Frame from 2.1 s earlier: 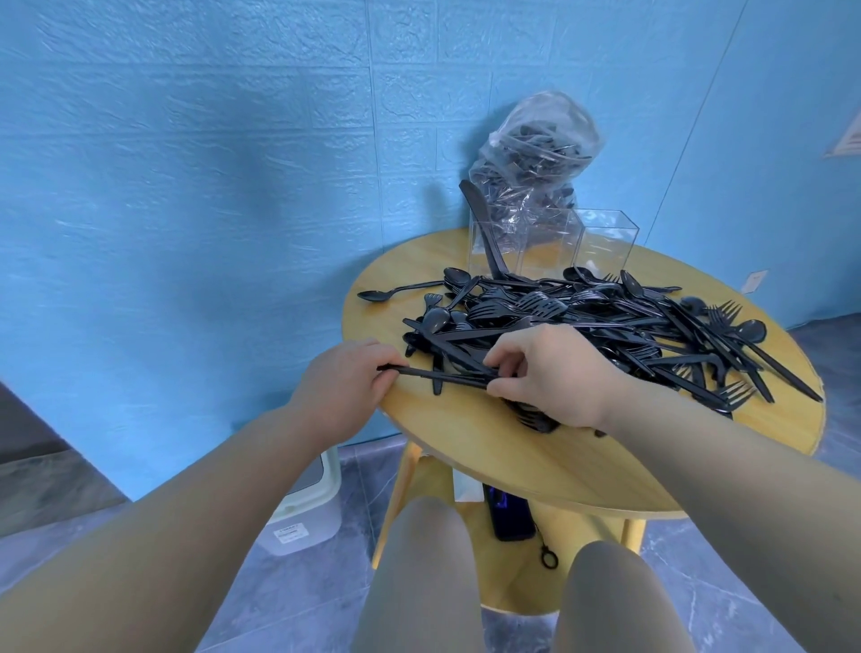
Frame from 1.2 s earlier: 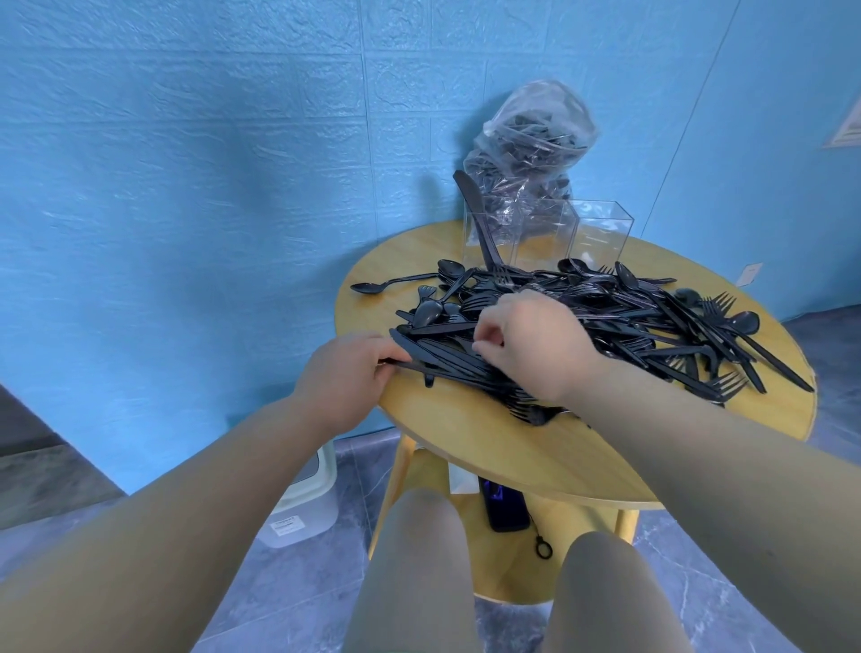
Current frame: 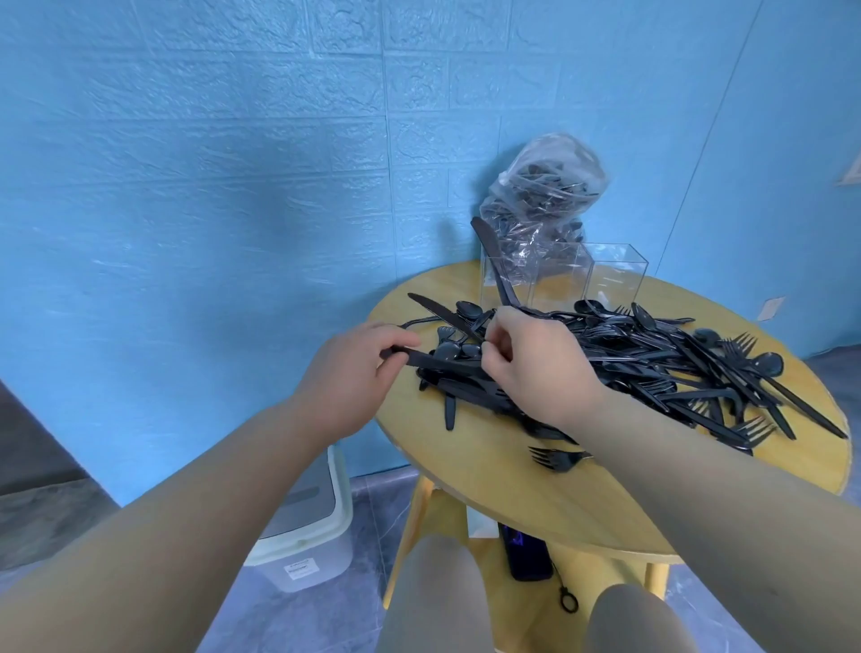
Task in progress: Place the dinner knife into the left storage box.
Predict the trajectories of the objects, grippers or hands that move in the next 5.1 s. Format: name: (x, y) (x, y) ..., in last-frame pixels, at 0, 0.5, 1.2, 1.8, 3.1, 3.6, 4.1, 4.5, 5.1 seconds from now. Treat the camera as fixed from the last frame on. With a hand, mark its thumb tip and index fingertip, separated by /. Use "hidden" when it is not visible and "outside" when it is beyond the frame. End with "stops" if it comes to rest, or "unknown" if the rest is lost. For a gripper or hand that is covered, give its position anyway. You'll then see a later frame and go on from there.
black plastic knives: (460, 353) (554, 298) (558, 297) (555, 296) (492, 178) (498, 250) (501, 254) stops
left hand: (402, 348)/(420, 340) (521, 298)/(509, 274) (519, 287)/(526, 274) (523, 284)/(532, 264) (448, 146)/(464, 142) (468, 213)/(483, 218) (482, 224)/(489, 217) (473, 215)/(485, 212) (477, 233)/(471, 207)
right hand: (486, 339)/(489, 343) (588, 301)/(596, 339) (593, 307)/(582, 327) (587, 304)/(590, 323) (556, 257)/(539, 222) (535, 269)/(521, 260) (538, 273)/(525, 262) (540, 272)/(523, 260) (506, 242)/(512, 244)

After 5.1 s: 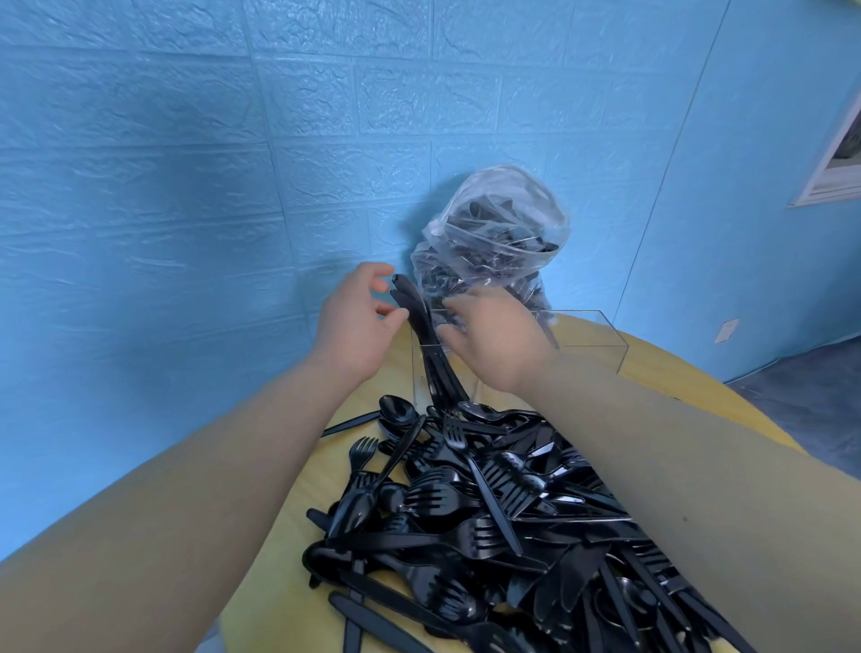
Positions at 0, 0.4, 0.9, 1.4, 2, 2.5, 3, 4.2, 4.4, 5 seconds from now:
left hand: (402, 307)/(393, 269) (413, 322)/(418, 301) (412, 324)/(417, 297) (405, 311)/(412, 288) (403, 312)/(385, 267) (431, 438)/(422, 368) outside/(410, 644) (499, 602)/(498, 553) (505, 593)/(522, 551) (515, 536)/(513, 483)
right hand: (441, 322)/(451, 318) (418, 329)/(420, 307) (421, 315)/(418, 310) (415, 305)/(412, 283) (424, 306)/(423, 279) (468, 412)/(462, 379) outside (590, 561)/(539, 511) (580, 555)/(519, 508) (579, 520)/(562, 504)

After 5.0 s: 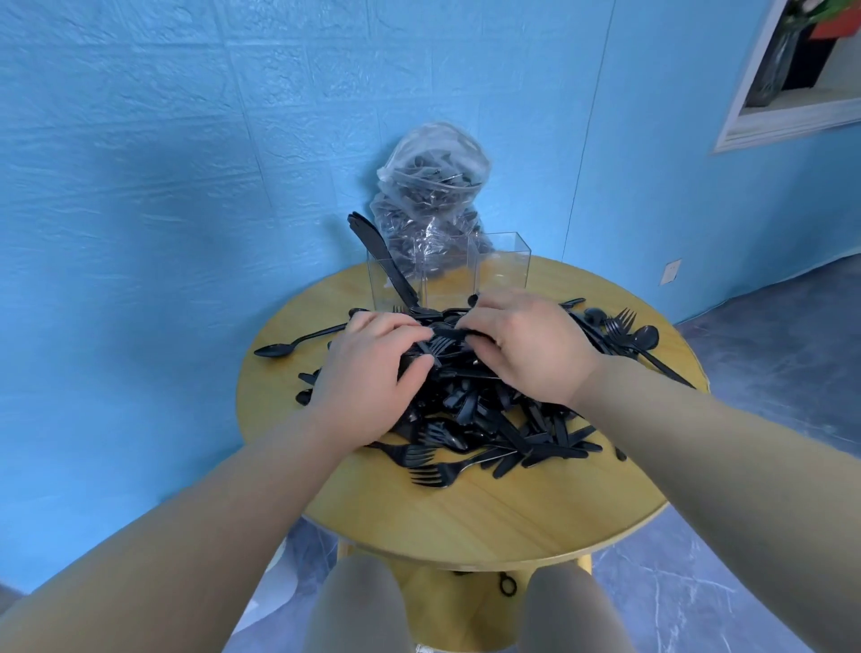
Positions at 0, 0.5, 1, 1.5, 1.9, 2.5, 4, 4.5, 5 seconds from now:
pair of black plastic knives: (455, 333) (489, 237) (461, 279) (461, 283) (463, 284) (461, 283) (385, 260) (386, 264) (388, 267)
left hand: (428, 349)/(431, 326) (433, 271)/(424, 224) (410, 295)/(431, 284) (412, 301)/(431, 299) (432, 304)/(417, 331) (424, 289)/(421, 312) (346, 275)/(375, 251) (343, 280)/(374, 253) (340, 281)/(374, 252)
right hand: (469, 337)/(460, 331) (505, 210)/(513, 232) (486, 259)/(486, 272) (483, 263)/(481, 269) (481, 267)/(503, 249) (500, 246)/(491, 249) (375, 246)/(371, 242) (371, 245)/(375, 213) (373, 249)/(377, 244)

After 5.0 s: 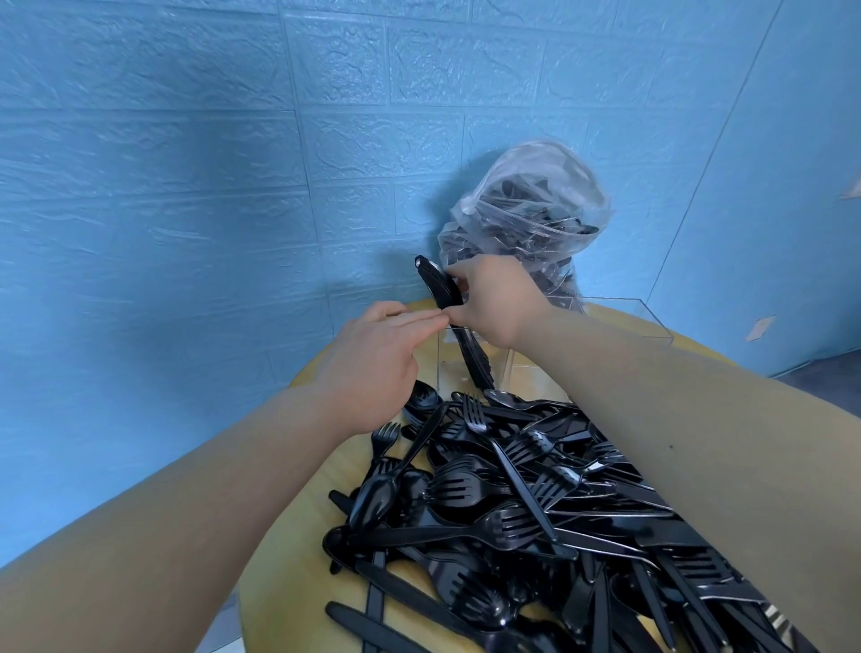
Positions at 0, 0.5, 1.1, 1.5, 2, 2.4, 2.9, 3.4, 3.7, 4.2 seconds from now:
left hand: (397, 348)/(447, 311) (399, 349)/(446, 309) (486, 445)/(515, 409) (665, 592)/(668, 540) outside/(682, 580) outside outside outside outside/(801, 614) outside/(819, 630)
right hand: (444, 305)/(449, 296) (449, 305)/(439, 289) (570, 401)/(555, 379) (823, 574)/(821, 582) outside outside outside outside outside outside

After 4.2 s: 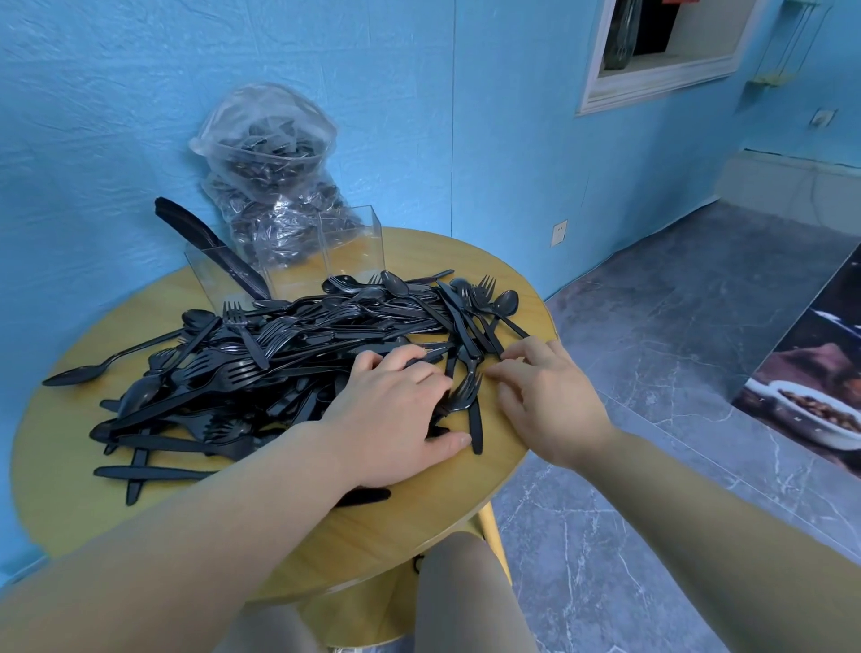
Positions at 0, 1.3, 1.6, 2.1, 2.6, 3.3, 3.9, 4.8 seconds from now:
black plastic knife: hidden (454, 377) (454, 377) (448, 416) (452, 475) (440, 472) (317, 319) (302, 268)
black plastic knife: hidden hidden hidden hidden hidden hidden (368, 350) (337, 277)
left hand: (474, 431)/(456, 377) (463, 441)/(454, 400) (443, 435)/(456, 402) (424, 411)/(448, 365) (396, 443)/(414, 426) (402, 431)/(410, 417) (281, 336)/(301, 310) (262, 290)/(286, 277)
right hand: (503, 379)/(490, 374) (484, 378)/(483, 357) (502, 380)/(489, 364) (490, 397)/(466, 384) (516, 431)/(481, 420) (495, 438)/(485, 442) (394, 339)/(399, 331) (365, 247)/(360, 237)

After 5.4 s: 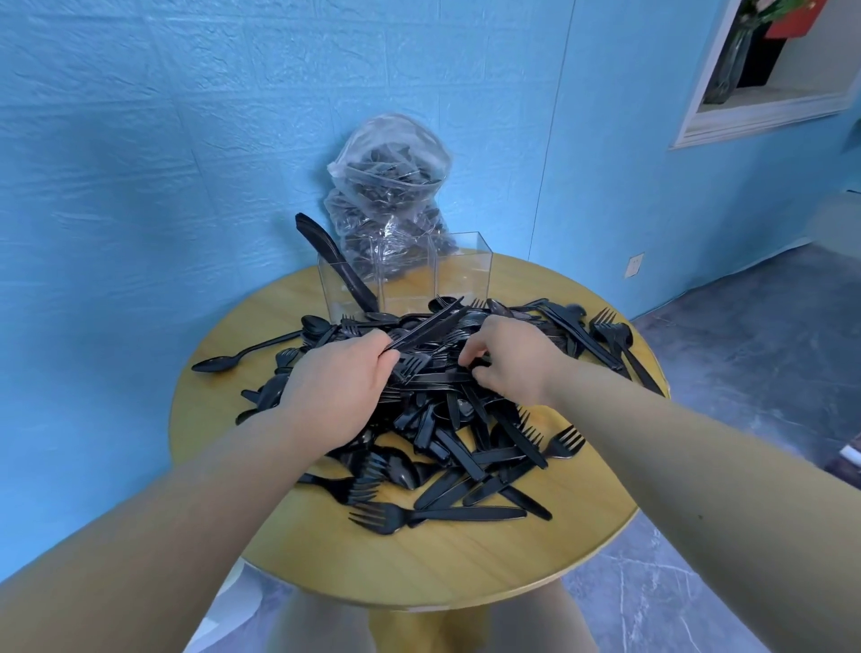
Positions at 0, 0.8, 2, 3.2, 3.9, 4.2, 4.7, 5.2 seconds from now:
black plastic knife: (420, 327) (410, 313) (428, 292) (386, 221) (336, 263) stops
black plastic knife: (424, 331) (416, 316) (431, 294) (386, 221) (336, 263) stops
black plastic knife: hidden (456, 357) (432, 295) (386, 221) (336, 263) stops
left hand: (394, 343)/(381, 360) (378, 332)/(368, 355) (409, 323)/(387, 339) (340, 251)/(360, 210) (302, 283)/(324, 252) (300, 286)/(324, 251) (303, 288)/(321, 253) (392, 345)/(404, 328)
right hand: (474, 367)/(456, 357) (479, 357)/(468, 344) (437, 258)/(437, 274) (399, 197)/(401, 209) (317, 242)/(323, 238) (332, 252)/(328, 245) (331, 240)/(334, 233) (468, 316)/(454, 321)

